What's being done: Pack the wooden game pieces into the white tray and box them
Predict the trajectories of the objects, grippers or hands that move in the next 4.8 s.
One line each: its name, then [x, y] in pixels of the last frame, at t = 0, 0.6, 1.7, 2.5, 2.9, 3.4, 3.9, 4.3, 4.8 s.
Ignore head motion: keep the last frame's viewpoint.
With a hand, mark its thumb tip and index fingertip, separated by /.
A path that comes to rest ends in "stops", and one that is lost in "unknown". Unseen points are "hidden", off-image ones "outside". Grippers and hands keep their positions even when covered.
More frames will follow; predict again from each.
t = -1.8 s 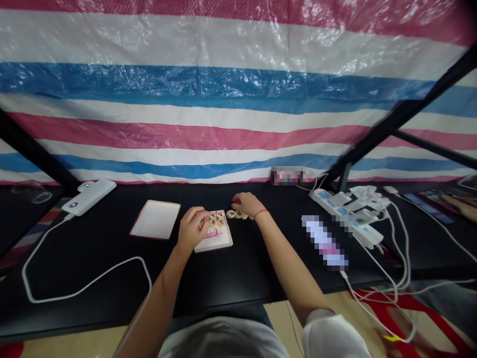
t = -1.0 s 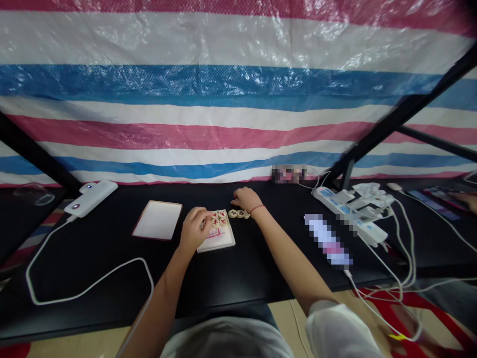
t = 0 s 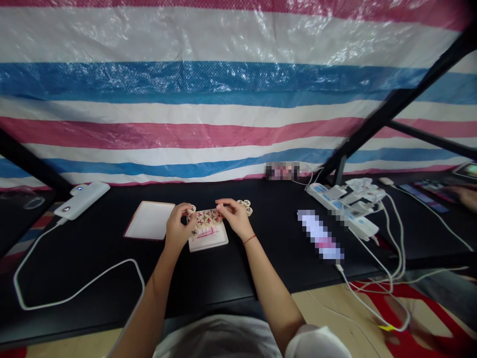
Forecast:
round wooden game piece: [220, 206] [227, 203] [206, 231] [206, 233] [204, 233] stops
left hand: [193, 213]/[192, 209] [197, 220]/[200, 211] [196, 218]/[199, 208] [199, 217]/[202, 212] [198, 216]/[203, 212] [198, 216]/[203, 212] [197, 216]/[202, 212] [204, 225]/[207, 215] [206, 233]/[209, 216]
right hand: [217, 206]/[216, 203] [225, 201]/[224, 200] [205, 235]/[201, 233] [204, 240]/[201, 232] [202, 238]/[203, 233] [201, 238]/[201, 229] [203, 235]/[201, 229] [230, 208]/[228, 209] [237, 203]/[236, 202]

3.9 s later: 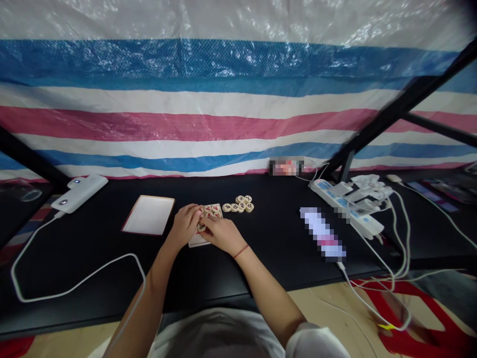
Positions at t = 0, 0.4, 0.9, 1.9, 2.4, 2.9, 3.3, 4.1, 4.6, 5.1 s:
round wooden game piece: [240, 199] [240, 199] [240, 199] [204, 210] [200, 211] [207, 224] stops
round wooden game piece: [247, 199] [247, 199] [247, 199] [247, 199] [247, 199] [247, 199] [247, 199] [247, 199] [248, 198] [214, 209]
left hand: [197, 212]/[202, 208] [204, 221]/[207, 210] [205, 229]/[209, 212] [203, 216]/[205, 207] [203, 214]/[202, 208] [208, 225]/[202, 225] [211, 232]/[209, 230] [206, 231]/[208, 210] [208, 231]/[208, 209] [209, 222]/[211, 206]
right hand: [203, 231]/[200, 225] [231, 205]/[228, 205] [238, 199]/[237, 197] [202, 213]/[203, 206] [208, 210]/[209, 205] [214, 205]/[215, 201] [218, 215]/[217, 211] [214, 227]/[214, 226] [242, 197]/[248, 197] [214, 209]/[215, 207]

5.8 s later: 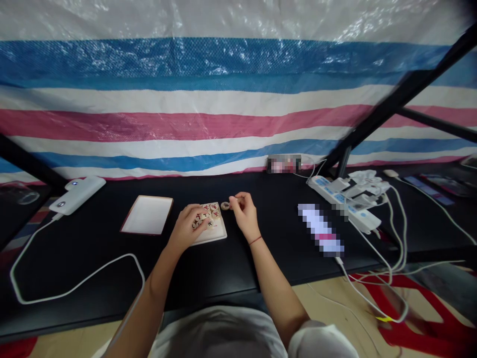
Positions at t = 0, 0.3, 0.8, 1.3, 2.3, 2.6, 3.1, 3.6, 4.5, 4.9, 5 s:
round wooden game piece: [232, 200] [237, 196] [232, 204] [219, 226] [218, 222] stops
round wooden game piece: [225, 206] [225, 206] [225, 206] [225, 206] [224, 206] [224, 205] [209, 210] [191, 237] stops
left hand: [206, 218]/[207, 214] [215, 227]/[215, 223] [220, 232]/[220, 231] [209, 224]/[210, 218] [209, 228]/[206, 209] [209, 230]/[205, 208] [205, 219]/[209, 208] [195, 238]/[194, 234] [193, 242]/[192, 229] [192, 241]/[191, 235] [191, 241]/[192, 235]
right hand: [231, 198]/[235, 199] [233, 198]/[241, 194] [228, 208]/[231, 202] [218, 229]/[218, 225] [225, 213]/[223, 210] [226, 209]/[219, 204] [202, 215]/[203, 207] [216, 206]/[217, 203] [185, 243]/[195, 234] [187, 242]/[194, 239] [188, 241]/[194, 239]

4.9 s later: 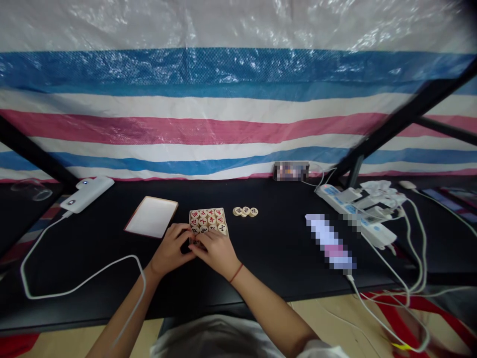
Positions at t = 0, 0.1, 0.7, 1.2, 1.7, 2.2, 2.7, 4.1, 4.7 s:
round wooden game piece: [238, 211] [238, 211] [237, 211] [237, 212] [206, 213] [222, 207] [220, 235] [207, 243] hidden
round wooden game piece: [246, 211] [246, 211] [246, 211] [246, 211] [246, 211] [246, 211] [246, 211] [245, 212] [220, 224]
left hand: [195, 246]/[195, 240] [194, 247]/[195, 240] [202, 233]/[203, 224] [197, 218]/[200, 214] [203, 219]/[205, 209] [205, 244]/[205, 243] [212, 248]/[214, 237] [216, 249]/[220, 236] [214, 240]/[216, 223]
right hand: [191, 247]/[197, 245] [192, 246]/[198, 244] [236, 213]/[231, 212] [238, 214]/[233, 208] [201, 216]/[204, 209] [219, 210]/[221, 203] [214, 239]/[219, 235] [247, 216]/[243, 207] [219, 228]/[220, 220]

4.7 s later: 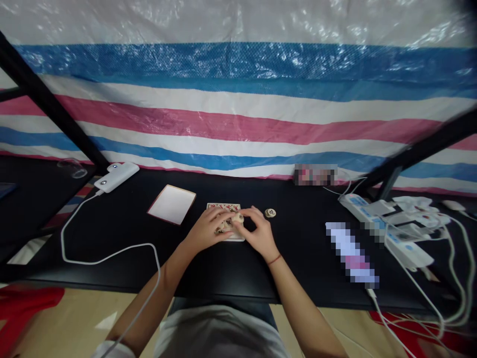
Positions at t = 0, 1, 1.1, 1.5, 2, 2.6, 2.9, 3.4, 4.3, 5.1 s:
round wooden game piece: [238, 218] [242, 226] [240, 228] [232, 232] hidden hidden hidden hidden hidden hidden
round wooden game piece: [270, 213] [270, 213] [270, 213] [270, 213] [270, 212] [250, 217] [242, 222] [232, 233] [239, 235] hidden
left hand: [231, 232]/[235, 216] [231, 238]/[228, 238] [232, 239]/[228, 236] [232, 237]/[227, 231] [238, 239]/[235, 236] [237, 229]/[238, 215] [238, 228]/[240, 219] [234, 234]/[238, 233] [238, 236]/[239, 236] [239, 239]/[239, 236]
right hand: [238, 221]/[239, 213] [240, 228]/[240, 222] [238, 231]/[239, 225] [234, 235]/[234, 235] [265, 213]/[266, 203] [249, 218]/[250, 211] [239, 226]/[240, 218] [253, 214]/[253, 211] stops

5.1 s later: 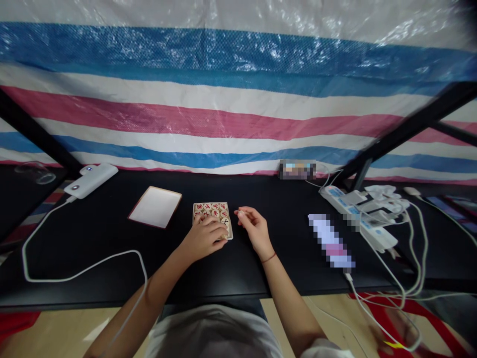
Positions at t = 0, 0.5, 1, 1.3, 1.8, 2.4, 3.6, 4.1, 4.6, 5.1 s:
box lid with yellow printed top and white inside: [155, 207] [155, 207] [155, 207] [155, 207] [155, 207] [166, 199] [210, 220] [210, 199] [205, 201] [207, 201]
left hand: [226, 238]/[226, 235] [227, 237]/[225, 237] [227, 238]/[224, 237] [215, 239]/[219, 231] [208, 240]/[218, 228] [173, 219]/[174, 212] [191, 226]/[191, 221] [194, 203]/[193, 199] [188, 203]/[188, 202] [181, 195]/[179, 204]
right hand: [239, 214]/[239, 210] [239, 214]/[239, 211] [237, 216]/[239, 211] [232, 230]/[234, 227] [228, 237]/[225, 237] [238, 225]/[236, 220] [223, 225]/[227, 215] [221, 202]/[226, 200] [216, 203]/[221, 199] [231, 195]/[233, 203]

